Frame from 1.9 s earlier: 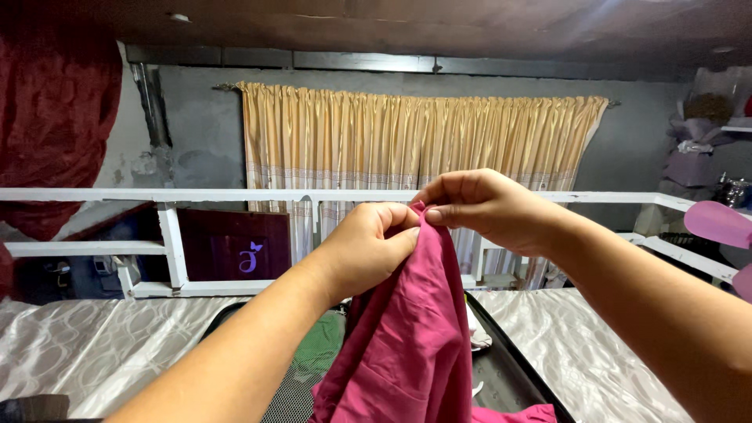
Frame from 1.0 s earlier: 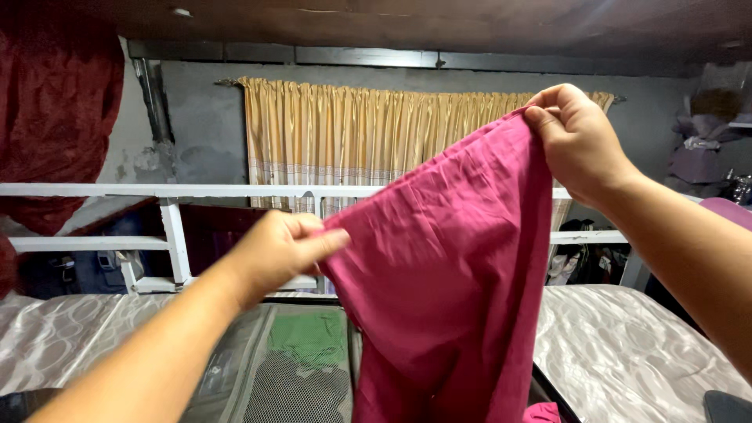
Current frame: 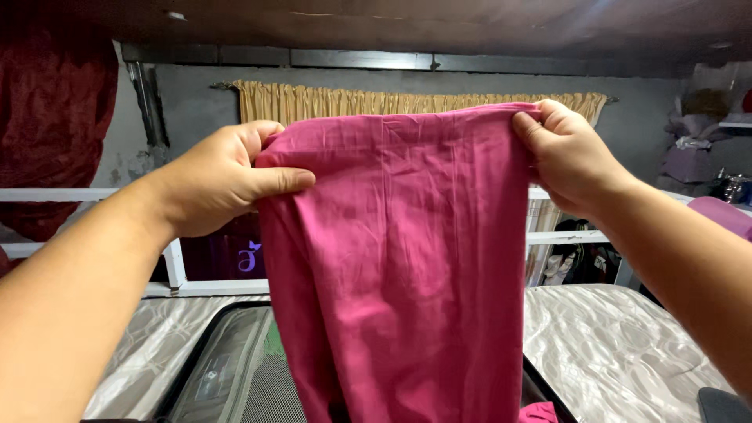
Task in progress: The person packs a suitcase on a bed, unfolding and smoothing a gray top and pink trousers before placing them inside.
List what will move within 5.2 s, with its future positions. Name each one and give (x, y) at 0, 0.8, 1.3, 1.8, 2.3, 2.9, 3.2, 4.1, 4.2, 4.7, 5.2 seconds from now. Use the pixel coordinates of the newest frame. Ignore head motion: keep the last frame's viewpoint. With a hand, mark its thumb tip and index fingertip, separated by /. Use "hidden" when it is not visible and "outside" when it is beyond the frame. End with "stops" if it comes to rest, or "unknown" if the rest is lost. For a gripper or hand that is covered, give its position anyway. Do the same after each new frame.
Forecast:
pink trousers: (405, 270) (415, 283) (420, 274) (436, 272) (419, 311) (416, 350) (421, 323) (432, 218) (423, 225) (397, 339) (407, 331)
left hand: (309, 176)/(318, 156) (291, 179)/(307, 167) (300, 184)/(317, 158) (296, 158)/(328, 129) (311, 268)/(322, 188) (307, 229)/(307, 226) (294, 201)/(302, 186) (290, 22)/outside (302, 51)/(307, 16) (333, 226)/(347, 192) (290, 219)/(307, 202)
right hand: (516, 114)/(503, 123) (516, 132)/(502, 124) (535, 122)/(530, 86) (543, 103)/(518, 115) (511, 180)/(501, 190) (486, 291)/(452, 232) (505, 278)/(469, 228) outside (600, 18)/(595, 10) (477, 322)/(461, 266) (518, 255)/(495, 229)

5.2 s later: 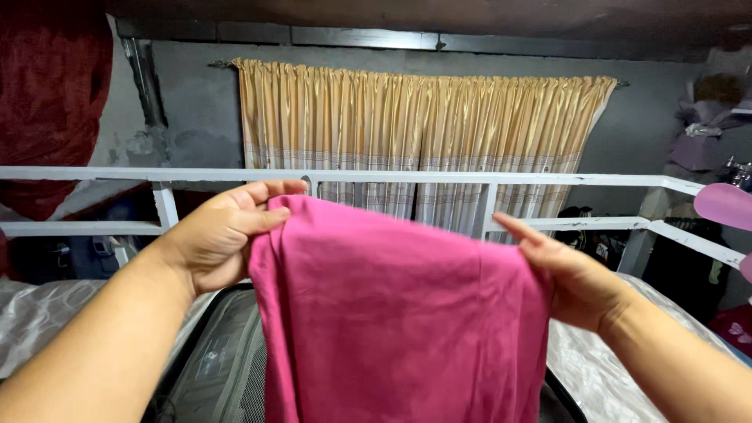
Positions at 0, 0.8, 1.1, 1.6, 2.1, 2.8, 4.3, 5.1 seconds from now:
pink trousers: (405, 323) (450, 260) (473, 228) (439, 243) (442, 191) (452, 273) (475, 318) (443, 309)
left hand: (288, 208)/(305, 191) (393, 373)/(305, 271) (414, 381)/(404, 345) (324, 262)/(317, 258) (239, 169)/(256, 152) (285, 310)/(330, 278) (298, 411)/(290, 391) (313, 145)/(357, 156)
right hand: (518, 248)/(495, 222) (508, 80)/(504, 39) (558, 14)/outside (684, 46)/(704, 13) (733, 62)/outside (713, 93)/(689, 105) (617, 183)/(625, 156) (504, 268)/(495, 258)

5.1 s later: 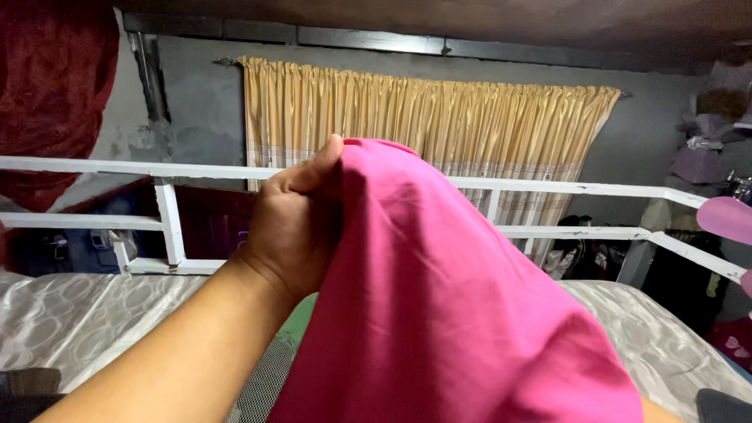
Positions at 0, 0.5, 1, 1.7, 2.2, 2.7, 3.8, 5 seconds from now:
pink trousers: (447, 311) (427, 283) (397, 258) (356, 252) (357, 242) (335, 264) (395, 297) (403, 308)
left hand: (328, 141)/(371, 154) (319, 93)/(341, 138) (268, 64)/(305, 92) (194, 26)/(245, 53) (199, 17)/(267, 44) (215, 70)/(237, 97) (246, 145)/(283, 171) (246, 185)/(297, 220)
right hand: (507, 274)/(498, 263) (525, 266)/(467, 271) (602, 227)/(505, 229) (483, 216)/(482, 258) (523, 174)/(474, 173) (456, 260)/(441, 276) (528, 198)/(503, 213) (531, 180)/(522, 190)

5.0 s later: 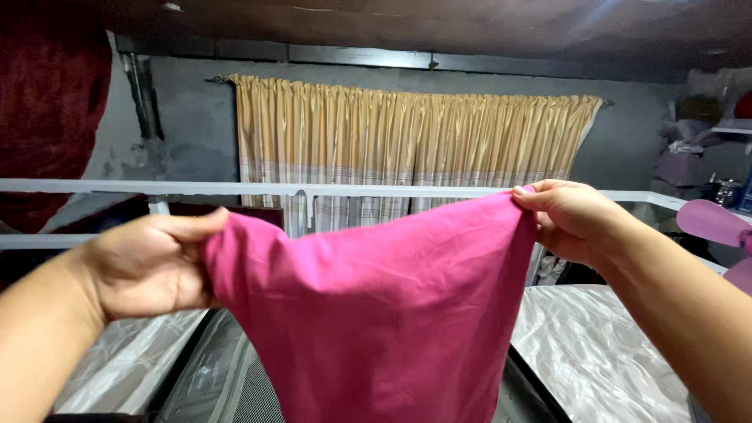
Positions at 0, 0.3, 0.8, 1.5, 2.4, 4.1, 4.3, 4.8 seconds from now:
pink trousers: (394, 317) (400, 318) (402, 293) (386, 270) (416, 281) (526, 288) (499, 302) (502, 369)
left hand: (232, 201)/(283, 233) (236, 208)/(284, 235) (238, 157)/(255, 158) (210, 98)/(211, 77) (283, 130)/(291, 105) outside/(388, 412) (309, 374)/(335, 363) (319, 402)/(320, 383)
right hand: (517, 185)/(509, 195) (520, 200)/(517, 204) (539, 181)/(535, 190) (523, 175)/(519, 170) (519, 197)/(527, 196) (580, 91)/(569, 93) (588, 122)/(582, 127) (573, 298)/(580, 311)

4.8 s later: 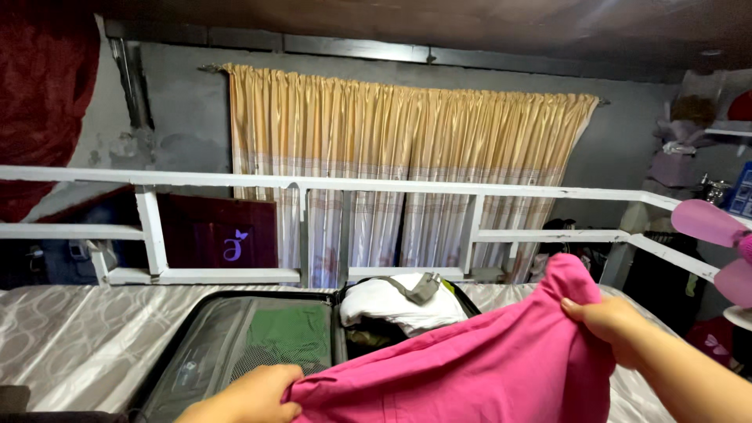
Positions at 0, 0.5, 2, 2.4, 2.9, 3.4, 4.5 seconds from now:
pink trousers: (488, 370) (491, 404) outside outside outside outside outside
left hand: (298, 411)/(300, 390) outside (291, 414)/(301, 418) (285, 405)/(298, 415) (278, 400)/(299, 407) outside/(296, 419) (302, 351)/(305, 346)
right hand: (558, 296)/(564, 309) (572, 351)/(586, 359) (405, 372)/(398, 367) outside outside/(303, 401) outside/(310, 420) (306, 349)/(315, 348)

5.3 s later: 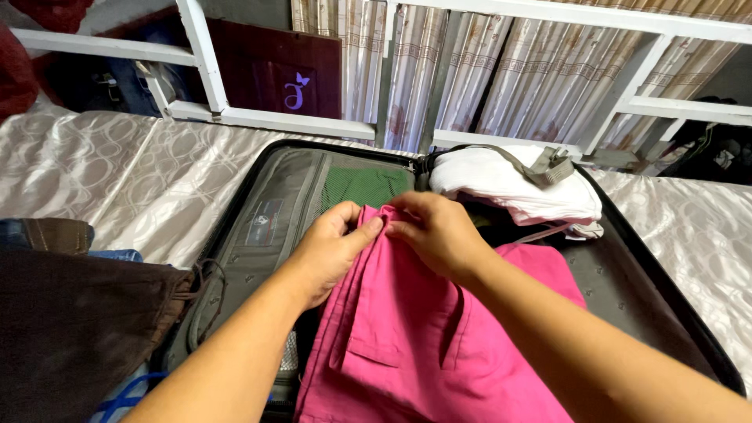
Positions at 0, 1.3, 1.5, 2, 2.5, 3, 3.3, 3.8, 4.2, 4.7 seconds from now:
pink trousers: (441, 329) (409, 268) (407, 267) (406, 267) (464, 262) (480, 229) (488, 217) (480, 233) (479, 251) (471, 274)
left hand: (377, 221)/(378, 226) (399, 82)/(388, 92) (384, 77)/(376, 88) (402, 95)/(393, 96) (448, 204)/(417, 125) (419, 213)/(393, 151) (408, 182)/(393, 125) (421, 170)/(420, 182) (433, 213)/(450, 163) (419, 240)/(434, 211)
right hand: (388, 228)/(397, 201) (454, 225)/(453, 191) (459, 261)/(444, 196) (414, 260)/(422, 201) (484, 123)/(486, 114) (524, 46)/(525, 38) (553, 27)/(555, 20) (536, 65)/(532, 58) (512, 86)/(515, 81) (485, 125)/(486, 126)

